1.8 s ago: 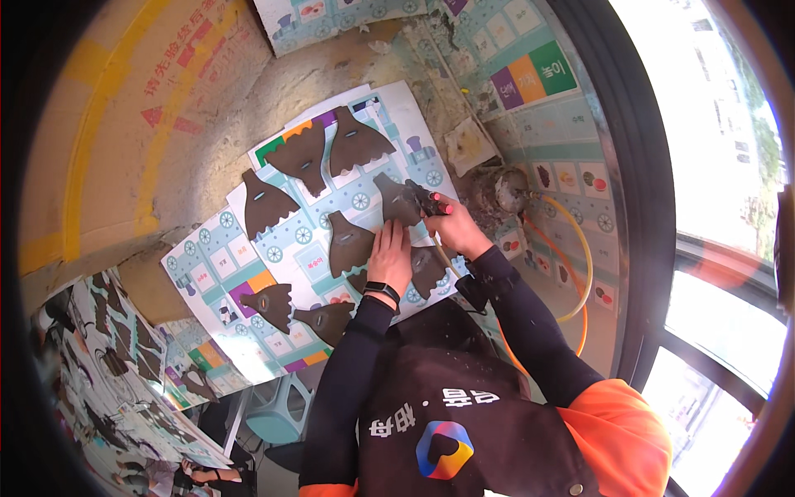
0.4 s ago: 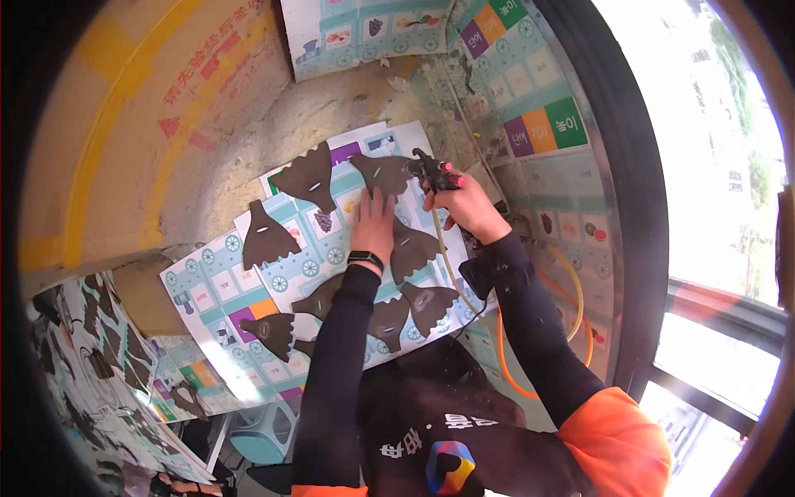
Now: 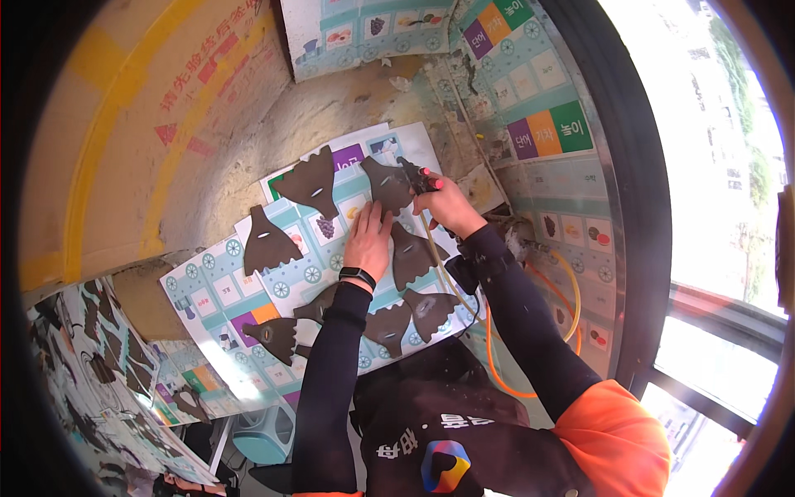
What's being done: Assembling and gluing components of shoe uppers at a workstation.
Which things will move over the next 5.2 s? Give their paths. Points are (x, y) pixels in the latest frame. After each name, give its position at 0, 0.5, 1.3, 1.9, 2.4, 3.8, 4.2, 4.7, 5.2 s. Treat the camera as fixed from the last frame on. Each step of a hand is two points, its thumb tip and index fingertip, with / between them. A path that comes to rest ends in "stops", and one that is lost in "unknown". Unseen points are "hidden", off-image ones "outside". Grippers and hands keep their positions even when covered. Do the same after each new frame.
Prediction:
black spray gun: (420, 179) (420, 188) (453, 210) (398, 241) (381, 251) (407, 258) (354, 281) (319, 268) (334, 271)
brown scalloped leather piece: (389, 185) (389, 188) (394, 206) stops
brown scalloped leather piece: (311, 183) (311, 183) (281, 177) (341, 237) stops
brown scalloped leather piece: (267, 244) (267, 244) (267, 244) (267, 244) (267, 244) (209, 330) (281, 296) (285, 288) (291, 283)
left hand: (380, 234)/(389, 211) (378, 236)/(386, 215) (326, 194)/(314, 185) (362, 280)/(358, 263) (368, 302)/(361, 278) (216, 322)/(215, 329) (300, 326)/(297, 319) (285, 323)/(275, 303) (285, 324)/(275, 304)
right hand: (418, 204)/(412, 191) (419, 209)/(417, 206) (455, 240)/(440, 222) (396, 271)/(386, 258) (374, 281)/(370, 273) (398, 312)/(387, 291) (337, 334)/(326, 316) (297, 315)/(297, 304) (310, 317)/(310, 311)

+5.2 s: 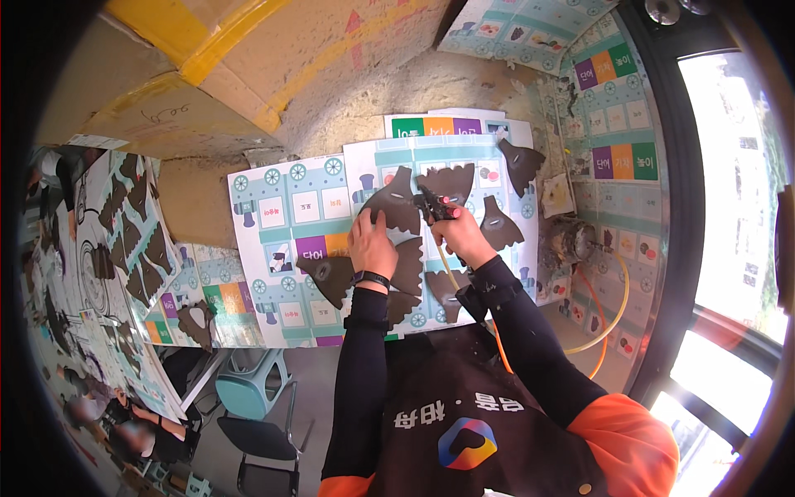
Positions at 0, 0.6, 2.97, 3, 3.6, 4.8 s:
black spray gun: (435, 206) (493, 239) (540, 280) stops
brown scalloped leather piece: (328, 276) (327, 266) (294, 127) stops
train-print cardboard sheet: (435, 235) (435, 235) (430, 232) (430, 234) (443, 237) (273, 335)
left hand: (383, 237)/(381, 212) (336, 275)/(313, 274) (380, 338)/(366, 330) (384, 336)/(370, 329) (391, 350)/(383, 339) (252, 455)/(256, 445)
right hand: (433, 225)/(430, 221) (497, 267)/(497, 244) (536, 315)/(537, 309) (535, 317)/(537, 311) (532, 323)/(541, 310) (363, 456)/(359, 444)

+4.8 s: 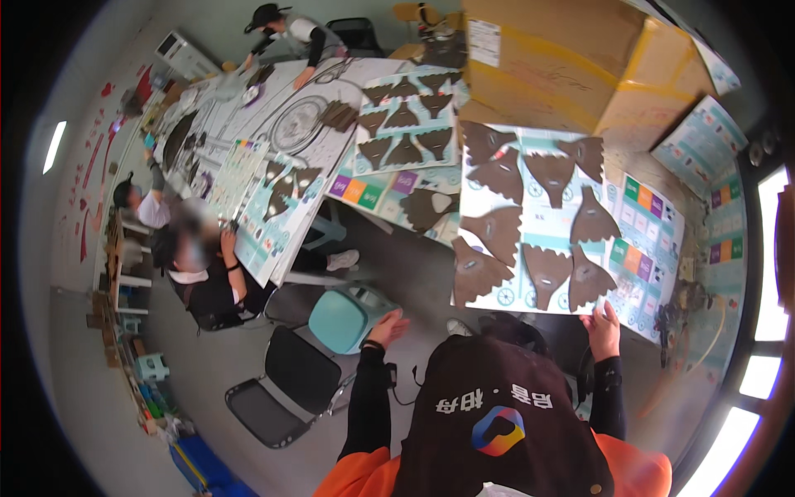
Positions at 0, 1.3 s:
train-print cardboard sheet: (537, 221) (380, 95)
train-print cardboard sheet: (405, 122) (302, 85)
left hand: (399, 313)/(404, 312) (334, 321)/(341, 321)
right hand: (597, 308)/(597, 298) (316, 99)/(318, 96)

